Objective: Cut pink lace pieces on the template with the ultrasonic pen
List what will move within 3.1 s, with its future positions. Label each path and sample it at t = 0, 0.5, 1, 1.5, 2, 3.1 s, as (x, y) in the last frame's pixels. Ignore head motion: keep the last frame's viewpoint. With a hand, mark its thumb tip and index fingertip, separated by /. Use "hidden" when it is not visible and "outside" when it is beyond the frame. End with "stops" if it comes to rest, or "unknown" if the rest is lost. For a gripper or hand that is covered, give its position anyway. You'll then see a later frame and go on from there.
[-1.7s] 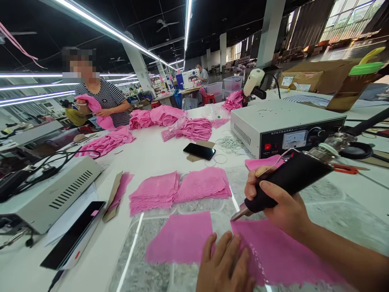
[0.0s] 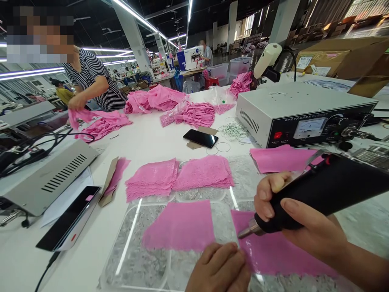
black ultrasonic cutting pen: (319, 191) (354, 171) (354, 177) (343, 177) (382, 169) outside
left hand: outside/(250, 268) (247, 269)/(243, 252) (250, 251)/(243, 224) (252, 251)/(244, 226) (242, 246)/(241, 224) (235, 240)/(240, 224)
right hand: (281, 197)/(279, 193) (313, 175)/(310, 171) (312, 176)/(309, 173) (312, 178)/(308, 174) (331, 172)/(327, 168) (366, 166)/(362, 164)

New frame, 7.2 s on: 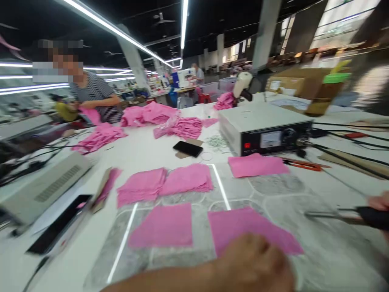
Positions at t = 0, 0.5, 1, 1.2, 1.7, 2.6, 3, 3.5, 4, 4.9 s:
lined pink lace piece: (246, 225) (238, 250) (178, 226) (170, 232) (163, 235) (148, 187) (139, 187) hidden hidden hidden
lined pink lace piece: (164, 227) (164, 227) hidden hidden hidden (149, 188) (139, 188) hidden hidden hidden
sheer pink lace piece: hidden hidden hidden hidden hidden hidden hidden (179, 181) (178, 179) (167, 229)
left hand: (294, 283)/(274, 278) (266, 215)/(263, 216) (153, 208)/(155, 207) (147, 217)/(148, 221) (130, 242)/(134, 241) (130, 180)/(131, 177) (124, 189)/(125, 185) (174, 193)/(174, 188) (171, 186)/(171, 182) (144, 237)/(145, 246)

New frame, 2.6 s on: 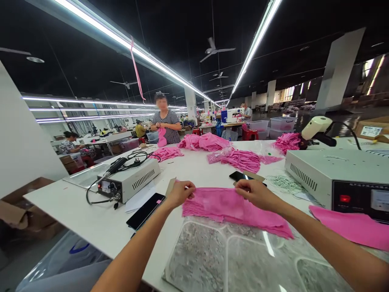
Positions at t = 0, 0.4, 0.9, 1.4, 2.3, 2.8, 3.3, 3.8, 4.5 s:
lined pink lace piece: (216, 201) (204, 199) hidden hidden hidden hidden hidden hidden hidden
lined pink lace piece: (216, 203) (204, 200) hidden hidden hidden hidden hidden hidden hidden
sheer pink lace piece: hidden hidden (250, 206) (251, 204) (249, 251) (244, 253) stops
left hand: (198, 190)/(197, 188) (190, 196)/(190, 193) (238, 219)/(236, 214) (237, 210)/(235, 205) (213, 251)/(213, 260) (232, 226)/(233, 222) (236, 212)/(234, 206) (236, 217)/(234, 210) (235, 216)/(233, 208)
right hand: (232, 189)/(235, 194) (222, 199)/(221, 195) (267, 219)/(270, 225) (272, 212)/(270, 217) (288, 287)/outside (242, 218)/(242, 224) (236, 216)/(236, 212) (236, 214)/(234, 210) (232, 212)/(231, 210)

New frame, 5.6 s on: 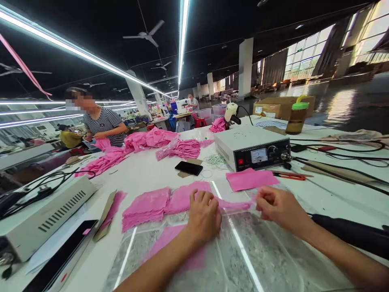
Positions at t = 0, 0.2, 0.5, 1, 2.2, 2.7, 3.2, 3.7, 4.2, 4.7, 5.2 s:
sheer pink lace piece: (234, 205) (248, 230) (256, 239) (253, 239) (253, 239) (253, 239) (253, 239) (253, 239) (253, 239) hidden hidden
pink lining fabric piece: hidden hidden hidden (252, 178) (246, 177) (248, 177) (253, 227) (257, 226) (258, 232) (260, 236) (257, 239)
pink lining fabric piece: hidden hidden hidden hidden (246, 177) (248, 177) (253, 227) (257, 226) (258, 232) (260, 236) (235, 238)
left hand: (215, 211)/(217, 209) (228, 249)/(232, 252) (225, 236)/(235, 242) (240, 185)/(237, 180) (237, 178)/(235, 174) (239, 176)/(236, 172) (233, 244)/(235, 255) (238, 238)/(241, 252) (237, 246)/(243, 261) (241, 249)/(246, 250) (225, 218)/(227, 213)
right hand: (256, 201)/(261, 207) (282, 234)/(290, 239) (282, 224)/(286, 229) (261, 193)/(259, 196) (241, 182)/(241, 177) (244, 181)/(245, 179) (275, 240)/(268, 249) (292, 222)/(283, 221) (296, 226)/(297, 236) (293, 227)/(292, 237) (241, 215)/(237, 221)

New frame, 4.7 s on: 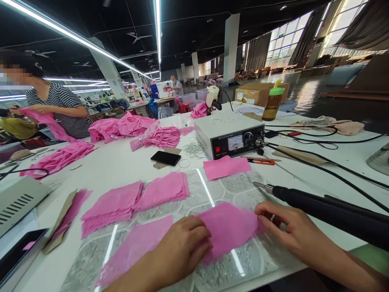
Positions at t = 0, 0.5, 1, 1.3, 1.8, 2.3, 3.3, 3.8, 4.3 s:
pink lining fabric piece: (228, 227) (223, 235) (209, 244) (209, 244) (209, 244) (209, 244) (209, 244) (209, 244) (213, 241)
pink lining fabric piece: (228, 227) (202, 234) (155, 251) (155, 248) (157, 250) (153, 252) (146, 255) (149, 256) (139, 249)
left hand: (209, 242)/(214, 242) (195, 213)/(198, 207) (123, 254)/(130, 250) (119, 257)/(126, 249) (118, 265)/(129, 254) (142, 237)/(152, 217) (166, 227)/(166, 228) (166, 227)/(170, 226) (194, 257)/(203, 254)
right hand: (258, 214)/(257, 223) (210, 210)/(207, 216) (217, 222)/(219, 226) (191, 220)/(188, 230) (179, 223)/(177, 229) (170, 224)/(169, 223) (178, 238)/(175, 242) (181, 235)/(179, 238) (204, 226)/(202, 232)

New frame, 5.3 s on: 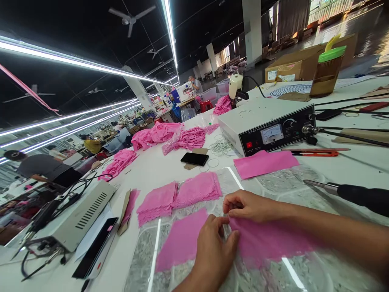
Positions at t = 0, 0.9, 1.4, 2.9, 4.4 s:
pink lining fabric piece: (270, 239) (272, 236) (273, 238) (289, 240) (289, 240)
left hand: (233, 234)/(231, 226) (229, 236)/(230, 238) (232, 234)/(230, 227) (258, 256)/(266, 236) (281, 258)/(295, 232)
right hand: (231, 217)/(227, 218) (236, 221)/(232, 226) (234, 219)/(232, 223) (267, 193)/(265, 201) (320, 224)/(323, 234)

